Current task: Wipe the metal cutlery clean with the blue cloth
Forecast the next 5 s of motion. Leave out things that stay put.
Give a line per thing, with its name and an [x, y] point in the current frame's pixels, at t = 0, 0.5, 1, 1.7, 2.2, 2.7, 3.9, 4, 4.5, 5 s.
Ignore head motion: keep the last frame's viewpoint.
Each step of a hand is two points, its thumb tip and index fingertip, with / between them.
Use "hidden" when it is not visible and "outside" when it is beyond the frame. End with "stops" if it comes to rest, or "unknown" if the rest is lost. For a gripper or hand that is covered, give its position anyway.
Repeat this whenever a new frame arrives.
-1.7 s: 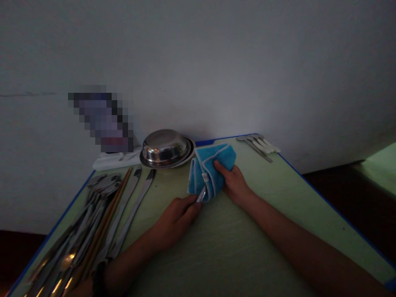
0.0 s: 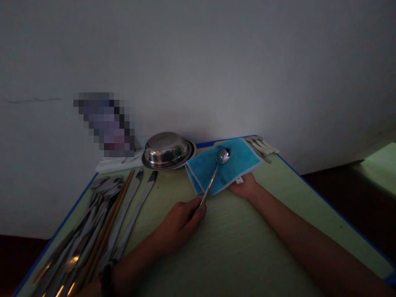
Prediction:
blue cloth: [224, 167] [214, 168] [221, 164] [218, 167] [213, 172] [214, 169] [215, 173] stops
metal spoon: [214, 175] [210, 183] [214, 181] [212, 180] [211, 188] [210, 186] [211, 192] [211, 193] [210, 191] [204, 185]
left hand: [206, 208]/[204, 222] [204, 203]/[200, 218] [205, 207]/[198, 223] [197, 204]/[207, 198] [205, 208]/[200, 230] [208, 216]/[190, 229] [209, 221]/[191, 232] [209, 221]/[191, 232] [209, 220]/[191, 231] [199, 201]/[186, 216]
right hand: [229, 159]/[220, 157] [221, 161]/[217, 161] [227, 154]/[222, 157] [221, 158]/[217, 160] [217, 162]/[214, 164] [220, 159]/[216, 161] [218, 169]/[217, 165] [218, 171]/[217, 165] [219, 163]/[220, 172] [217, 164]/[218, 167]

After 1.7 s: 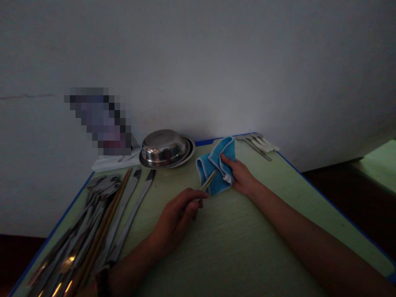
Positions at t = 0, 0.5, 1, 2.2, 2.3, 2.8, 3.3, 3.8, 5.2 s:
blue cloth: [217, 165] [211, 170] [213, 167] [214, 171] [214, 171] [215, 173] [213, 171] [214, 170] [212, 168]
metal spoon: [210, 178] [210, 187] [209, 184] [210, 191] [210, 191] [209, 189] [202, 183] [204, 183] [200, 185]
left hand: [195, 203]/[205, 197] [204, 207]/[199, 230] [207, 215]/[188, 229] [208, 220]/[190, 232] [208, 220]/[189, 231] [207, 219]/[189, 231] [197, 200]/[184, 215] [201, 203]/[187, 217] [198, 200]/[185, 215]
right hand: [220, 156]/[216, 157] [216, 160]/[213, 162] [219, 157]/[214, 159] [217, 167]/[216, 163] [217, 169]/[216, 163] [218, 161]/[219, 170] [216, 162]/[217, 165] [220, 160]/[218, 167] [214, 164]/[211, 162]

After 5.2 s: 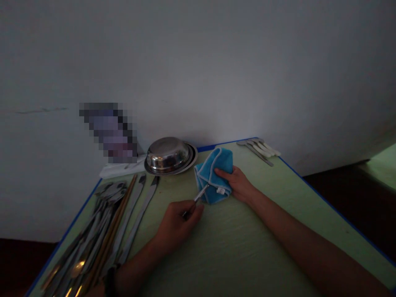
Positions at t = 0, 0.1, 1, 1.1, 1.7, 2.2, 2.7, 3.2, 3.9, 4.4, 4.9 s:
blue cloth: [214, 175] [215, 174] [215, 172] [215, 172] [219, 170] [221, 168] [217, 170] stops
metal spoon: [203, 191] [204, 192] [210, 191] [210, 190] [211, 186] [208, 183] [208, 188] [216, 201] [213, 194] [211, 196] [209, 192]
left hand: [201, 206]/[189, 222] [203, 210]/[189, 225] [206, 215]/[212, 216] [204, 211]/[211, 212] [200, 208]/[207, 204] [200, 204]/[196, 195] [203, 206]/[200, 212] [211, 218]/[201, 222] [211, 219]/[201, 219] [206, 217]/[200, 222] [204, 213]/[198, 226]
right hand: [216, 171]/[213, 169] [217, 169]/[214, 168] [218, 165]/[213, 165] [219, 164]/[214, 164] [229, 156]/[218, 160] [223, 159]/[219, 160] [220, 163]/[217, 164] [220, 165]/[215, 166] [220, 168]/[218, 165] [217, 167]/[215, 164] [221, 162]/[217, 163]

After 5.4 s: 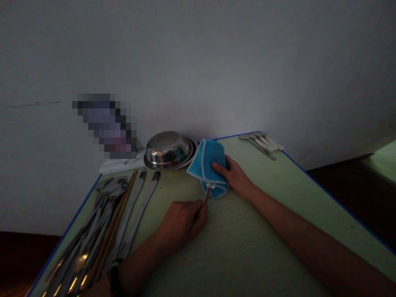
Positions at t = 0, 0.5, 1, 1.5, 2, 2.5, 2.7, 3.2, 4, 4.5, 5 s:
blue cloth: [209, 167] [216, 159] [227, 167] [223, 167] [220, 173] [220, 177] [221, 176] [227, 169] [213, 174] stops
metal spoon: [207, 191] [207, 183] [216, 172] [213, 181] [206, 175] [202, 173] [203, 174] [201, 172] [198, 199] [208, 189] [210, 194]
left hand: [205, 209]/[200, 221] [201, 201]/[202, 208] [196, 195]/[201, 181] [204, 202]/[199, 209] [201, 194]/[199, 191] [198, 191]/[196, 189] [197, 190]/[193, 183] [197, 195]/[200, 181] [203, 204]/[208, 202] [207, 210]/[211, 210] [206, 221]/[215, 221]
right hand: [215, 165]/[213, 157] [228, 154]/[222, 153] [233, 154]/[218, 158] [234, 152]/[220, 160] [226, 159]/[214, 167] [229, 159]/[219, 163] [225, 158]/[211, 162] [232, 156]/[220, 155] [217, 163]/[215, 162] [224, 154]/[215, 157] [223, 155]/[212, 159]

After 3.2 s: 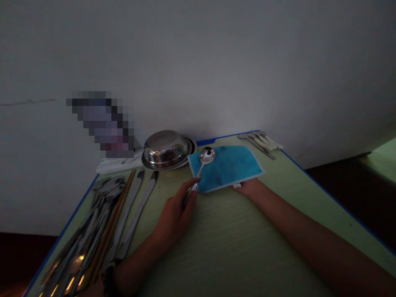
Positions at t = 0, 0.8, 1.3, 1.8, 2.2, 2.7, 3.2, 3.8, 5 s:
blue cloth: [225, 167] [211, 173] [212, 169] [212, 170] [211, 171] [211, 171] [210, 172] [214, 165] [216, 164]
metal spoon: [200, 171] [197, 198] [206, 188] [208, 193] [208, 194] [208, 195] [208, 196] [211, 189] [209, 188]
left hand: [196, 194]/[198, 180] [202, 203]/[207, 201] [205, 209]/[209, 209] [204, 220]/[214, 220] [202, 226]/[214, 223] [205, 224]/[214, 225] [206, 222]/[214, 226] [205, 219]/[215, 221] [206, 216]/[212, 213]
right hand: [230, 155]/[219, 154] [216, 162]/[214, 161] [223, 153]/[213, 156] [221, 154]/[210, 158] [214, 164]/[209, 161] [215, 162]/[209, 160] [214, 163]/[210, 162] [222, 154]/[215, 155] [223, 155]/[216, 159]

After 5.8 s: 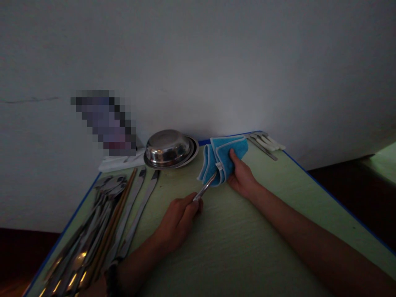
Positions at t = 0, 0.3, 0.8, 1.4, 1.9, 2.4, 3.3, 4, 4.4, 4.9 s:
blue cloth: [222, 159] [216, 164] [214, 170] [215, 167] [214, 170] [214, 170] [214, 169] [218, 163] [217, 166] [217, 169]
metal spoon: [210, 181] [207, 186] [209, 190] [209, 189] [208, 190] [207, 191] [208, 190] [209, 188] [209, 189] [211, 192]
left hand: [198, 201]/[198, 217] [202, 203]/[201, 213] [205, 202]/[199, 218] [205, 204]/[200, 219] [205, 204]/[200, 218] [206, 204]/[200, 219] [206, 205]/[201, 218] [206, 205]/[202, 218] [207, 206]/[202, 219] [207, 210]/[202, 218]
right hand: [229, 150]/[222, 151] [222, 156]/[216, 155] [217, 166]/[216, 161] [222, 158]/[217, 166] [218, 166]/[216, 164] [219, 169]/[218, 164] [219, 168]/[218, 164] [224, 154]/[216, 159] [223, 155]/[217, 157] [217, 165]/[215, 164]

